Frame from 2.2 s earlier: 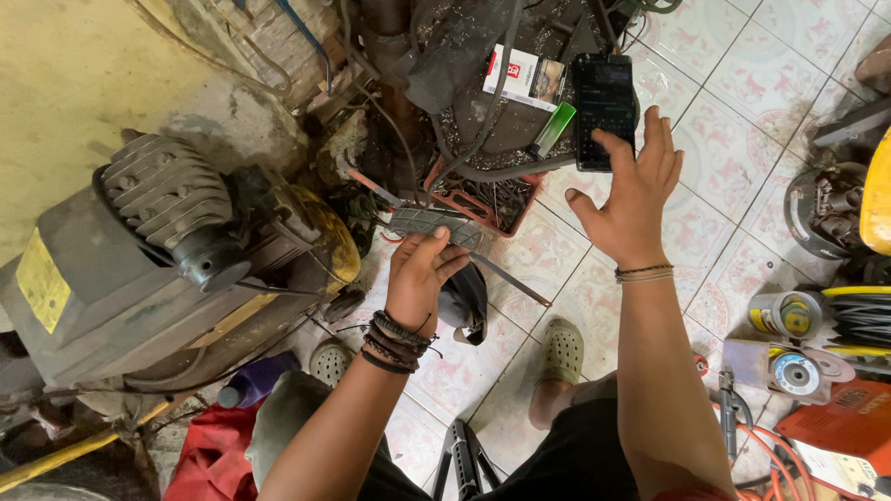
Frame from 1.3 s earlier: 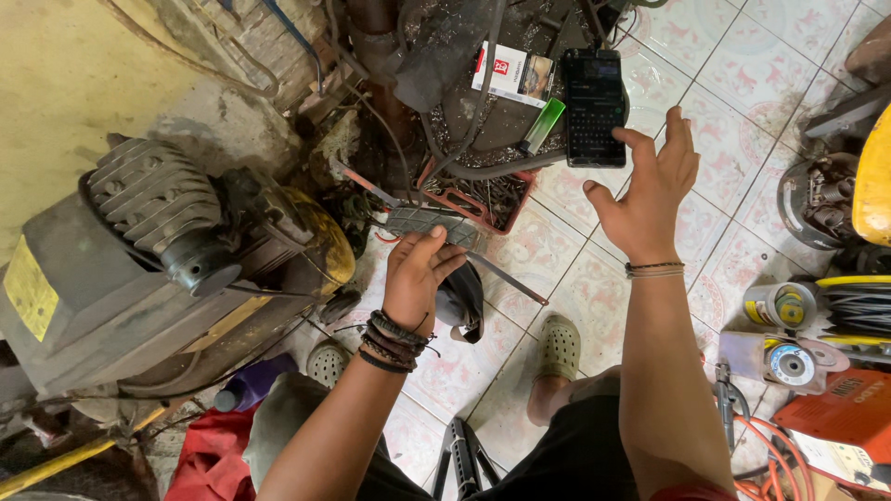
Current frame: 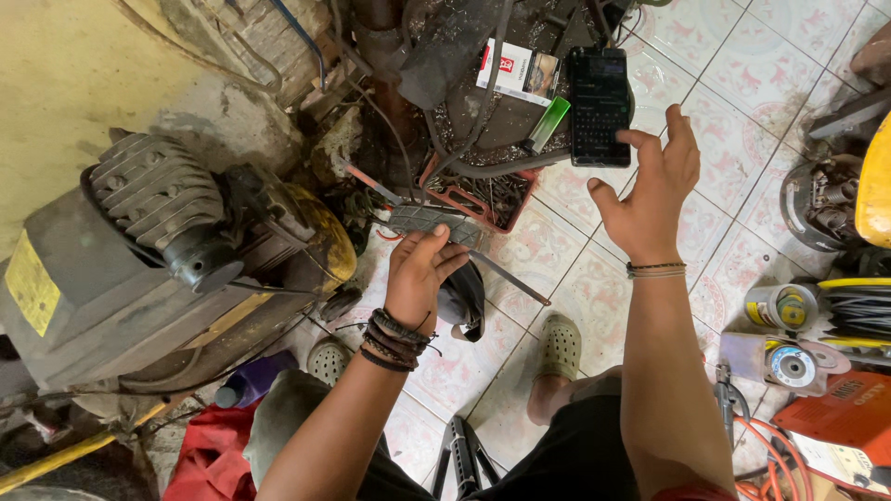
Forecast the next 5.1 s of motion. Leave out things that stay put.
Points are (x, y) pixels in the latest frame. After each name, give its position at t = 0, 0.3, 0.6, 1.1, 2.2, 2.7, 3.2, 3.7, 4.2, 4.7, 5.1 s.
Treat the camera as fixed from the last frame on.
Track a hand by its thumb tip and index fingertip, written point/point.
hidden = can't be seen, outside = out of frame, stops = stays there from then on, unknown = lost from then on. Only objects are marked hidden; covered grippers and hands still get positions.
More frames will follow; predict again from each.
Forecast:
right hand: (593, 183)/(622, 138) (567, 185)/(598, 128) (570, 180)/(603, 122) (584, 184)/(618, 128) (588, 182)/(621, 132) (603, 177)/(633, 134) (597, 173)/(629, 126) (595, 173)/(627, 131) (572, 180)/(598, 135) (565, 178)/(589, 131) (594, 174)/(613, 146)

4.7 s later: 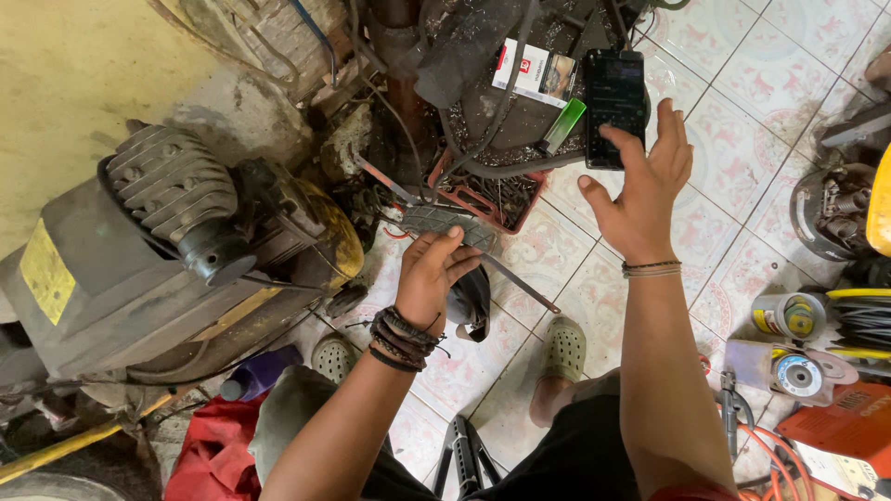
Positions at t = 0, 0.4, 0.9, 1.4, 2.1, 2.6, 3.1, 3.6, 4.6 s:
gray treaded rubber strip: (447, 224) (449, 225) (450, 224) (450, 224) (451, 224) (456, 224) (489, 220) stops
worn orange hacksaw blade: (458, 235) (460, 236) (461, 236) (461, 237) (462, 235) (466, 235) (496, 221) stops
left hand: (460, 231)/(453, 251) (462, 229)/(453, 249) (463, 230)/(453, 250) (462, 231)/(451, 250) (463, 231)/(452, 249) (468, 231)/(457, 249) (495, 231)/(488, 243) stops
right hand: (579, 180)/(605, 133) (608, 177)/(628, 149) (616, 174)/(639, 144) (608, 176)/(636, 137) (609, 177)/(639, 137) (621, 180)/(650, 144) (618, 187)/(652, 144) (619, 191)/(652, 146) (611, 183)/(646, 132)

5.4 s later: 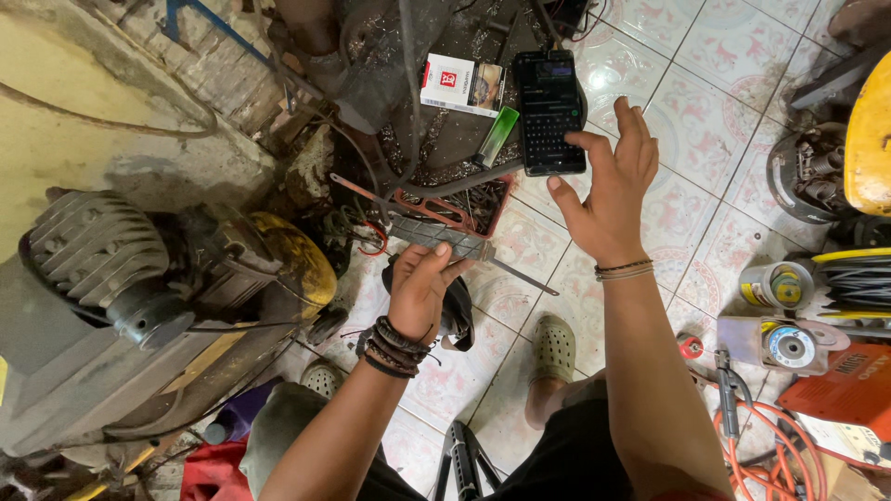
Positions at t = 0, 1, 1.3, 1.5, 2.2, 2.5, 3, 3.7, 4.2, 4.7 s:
left hand: (443, 250)/(444, 251) (438, 249)/(435, 256) (439, 249)/(436, 257) (440, 247)/(438, 255) (437, 245)/(434, 256) (439, 243)/(436, 255) (436, 244)/(433, 256) (439, 245)/(434, 255) (433, 245)/(426, 264) (436, 243)/(429, 264)
right hand: (548, 178)/(568, 140) (526, 179)/(547, 134) (531, 181)/(551, 140) (536, 182)/(552, 156) (561, 167)/(581, 131) (546, 175)/(566, 133) (536, 180)/(551, 140) (538, 180)/(556, 141) (528, 175)/(546, 133) (539, 181)/(549, 152)

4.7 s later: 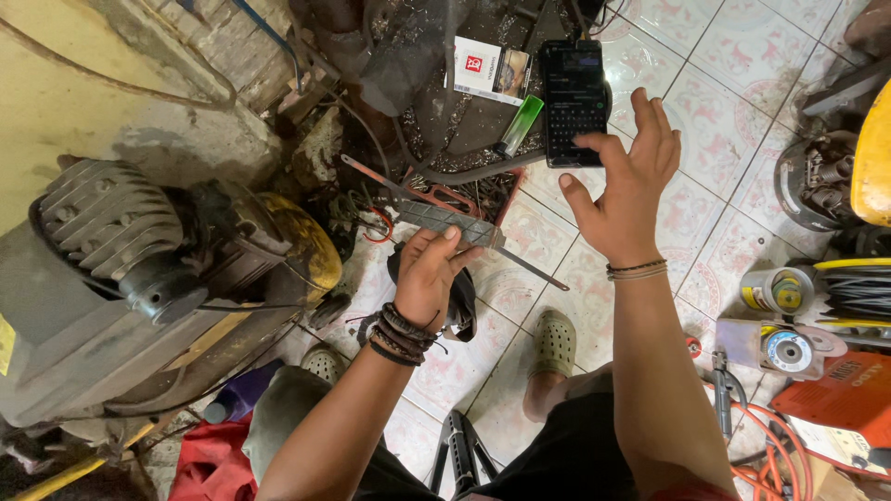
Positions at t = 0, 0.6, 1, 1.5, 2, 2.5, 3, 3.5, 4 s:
right hand: (562, 173)/(575, 143) (550, 173)/(566, 135) (543, 174)/(557, 132) (556, 168)/(575, 126) (543, 171)/(557, 129) (576, 145)/(599, 104) (590, 150)/(618, 111) (602, 152)/(626, 120) (604, 154)/(608, 120)

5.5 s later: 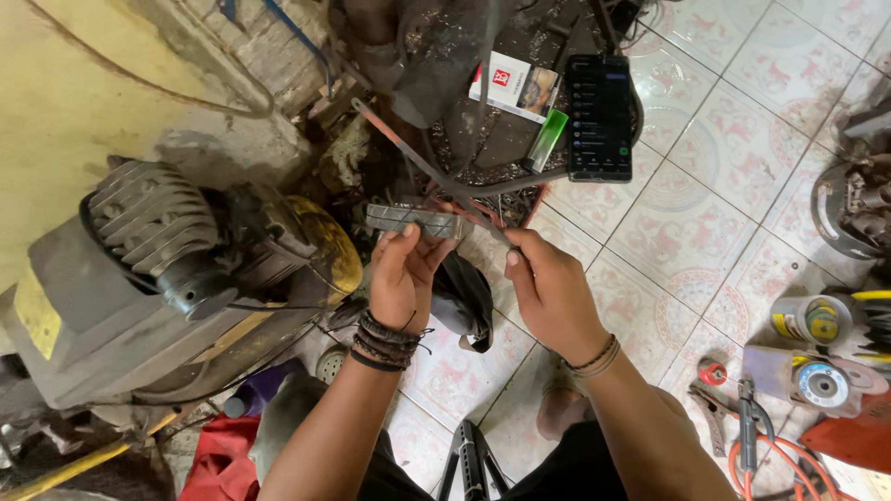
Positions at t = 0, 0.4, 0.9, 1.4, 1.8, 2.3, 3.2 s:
gray treaded rubber strip: (416, 221) (399, 214) (383, 216) (396, 221) (396, 222) (372, 214) (413, 228)
worn orange hacksaw blade: (443, 181) (417, 200) (406, 204) (408, 208) (404, 208) (405, 204) (392, 204)
left hand: (414, 230)/(410, 249) (399, 222)/(406, 242) (386, 219)/(393, 239) (407, 215)/(410, 242) (412, 225)/(411, 250) (381, 218)/(387, 244) (427, 236)/(434, 235)
right hand: (516, 253)/(502, 244) (493, 264)/(480, 248) (483, 269)/(469, 249) (488, 266)/(472, 247) (482, 264)/(467, 247) (478, 263)/(463, 249) (477, 265)/(468, 232)

